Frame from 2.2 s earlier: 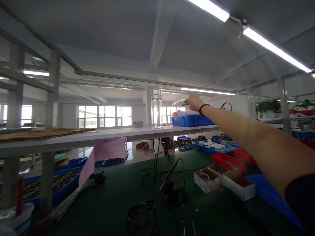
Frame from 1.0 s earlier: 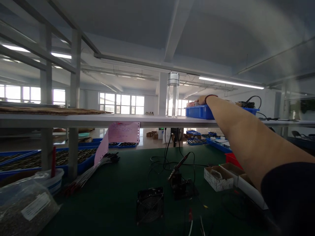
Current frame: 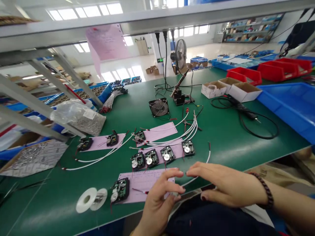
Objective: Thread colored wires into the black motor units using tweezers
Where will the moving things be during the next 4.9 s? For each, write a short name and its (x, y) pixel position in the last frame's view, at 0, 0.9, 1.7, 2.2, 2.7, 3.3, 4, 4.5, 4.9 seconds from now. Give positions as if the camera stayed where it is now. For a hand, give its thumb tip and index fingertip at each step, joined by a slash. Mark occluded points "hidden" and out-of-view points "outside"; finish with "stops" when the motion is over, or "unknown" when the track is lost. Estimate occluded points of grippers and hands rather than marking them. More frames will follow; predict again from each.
small silver wrench: (217, 44) (224, 137) (232, 143) stops
black motor unit: (120, 190) (123, 197) outside (169, 230) (178, 218) (187, 222) (182, 222) (185, 225) (183, 233)
white cable with colored wires: (197, 176) (197, 176) (201, 171) (222, 178) (223, 180) (223, 181) (220, 183) (217, 185) (216, 185)
left hand: (179, 197)/(184, 196) (124, 204)/(130, 178) (109, 232)/(129, 195) (159, 215)/(164, 187) (177, 213)/(164, 182) (184, 216)/(179, 187) (182, 218)/(174, 190) (186, 223)/(180, 196) outside/(190, 210)
right hand: (204, 197)/(186, 181) (227, 138)/(223, 136) (163, 184)/(162, 187) (202, 215)/(198, 217) (195, 210)/(195, 211) (197, 209)/(195, 213) (189, 211)/(189, 212) (189, 215)/(197, 228) outside

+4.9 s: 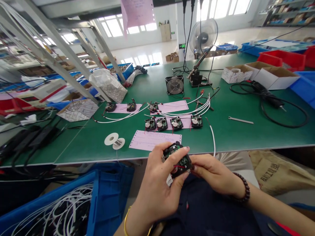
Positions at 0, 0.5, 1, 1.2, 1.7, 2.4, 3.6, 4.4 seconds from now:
black motor unit: (177, 160) (164, 157) (135, 138) (134, 136) stops
black motor unit: (150, 124) (150, 124) (150, 124) (150, 124) (150, 123) (127, 119) (157, 142) (158, 145)
white cable with colored wires: (215, 151) (217, 154) (168, 181) (166, 176) (156, 170) stops
white cable with colored wires: hidden hidden hidden hidden hidden (199, 108) (216, 133) (217, 130)
pink paper slip: (154, 141) (154, 141) (160, 146) (156, 149) (152, 144) stops
left hand: (181, 170)/(186, 150) (168, 164)/(167, 142) (135, 144)/(139, 133) (132, 143)/(133, 129) (148, 129)/(154, 117) (122, 119)/(124, 110) (152, 144)/(156, 132) (157, 146)/(161, 133)
right hand: (190, 168)/(184, 176) (194, 176)/(192, 185) (202, 184)/(191, 179) (202, 167)/(195, 163) (235, 118)/(233, 118) (153, 106)/(155, 102) (188, 152)/(186, 153) (194, 145)/(193, 146)

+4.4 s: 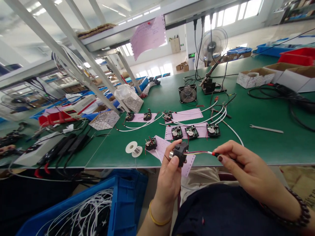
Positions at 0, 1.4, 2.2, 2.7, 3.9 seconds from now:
black motor unit: (179, 155) (196, 162) (197, 163) (194, 162) (164, 132)
white cable with colored wires: (240, 140) (247, 151) (244, 151) (237, 150) (176, 187)
left hand: (178, 156)/(179, 142) (200, 165)/(196, 149) (201, 169)/(201, 150) (199, 176)/(205, 156) (164, 132)/(163, 115)
right hand: (215, 156)/(213, 157) (205, 158)/(209, 173) (209, 160)/(212, 179) (208, 172)/(207, 183) (213, 151)/(210, 152)

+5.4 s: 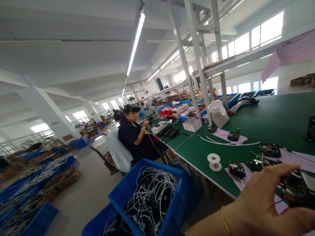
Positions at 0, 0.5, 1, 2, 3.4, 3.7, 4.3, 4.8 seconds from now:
black motor unit: (298, 188) (296, 209) (307, 217) (312, 216) outside outside outside (302, 191)
left hand: outside/(294, 163) (283, 205)/(294, 193) (293, 198)/(300, 193) (309, 210)/(299, 193) outside outside outside (300, 205)/outside

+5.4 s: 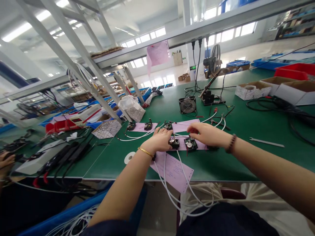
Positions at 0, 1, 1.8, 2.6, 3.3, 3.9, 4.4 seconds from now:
black motor unit: (190, 144) (195, 144) (198, 163) (199, 167) (205, 169) stops
white cable with colored wires: (192, 190) (183, 156) stops
white cable with colored wires: (221, 128) hidden (243, 186) (246, 182) (233, 179) (227, 193) (226, 193)
left hand: (170, 146)/(175, 133) (197, 150)/(198, 137) (193, 161)/(195, 153) (195, 164)/(198, 157) (207, 173)/(200, 156) (210, 173)/(204, 158) (208, 171)/(204, 159)

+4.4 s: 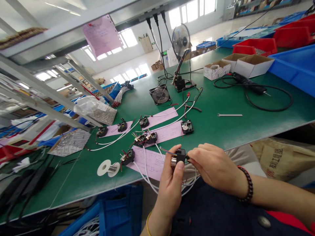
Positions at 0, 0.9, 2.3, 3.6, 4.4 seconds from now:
black motor unit: (179, 159) (181, 159) (178, 166) (165, 135) (160, 137)
white cable with colored wires: (196, 176) (196, 173) (196, 175) (190, 162) (189, 164)
left hand: (181, 159)/(179, 148) (183, 163)/(177, 148) (183, 180)/(186, 157) (165, 140)/(171, 133) (165, 156)/(166, 144)
right hand: (190, 158)/(190, 165) (185, 150)/(193, 164) (192, 171)/(196, 184) (194, 165)/(189, 160) (153, 132)/(155, 129)

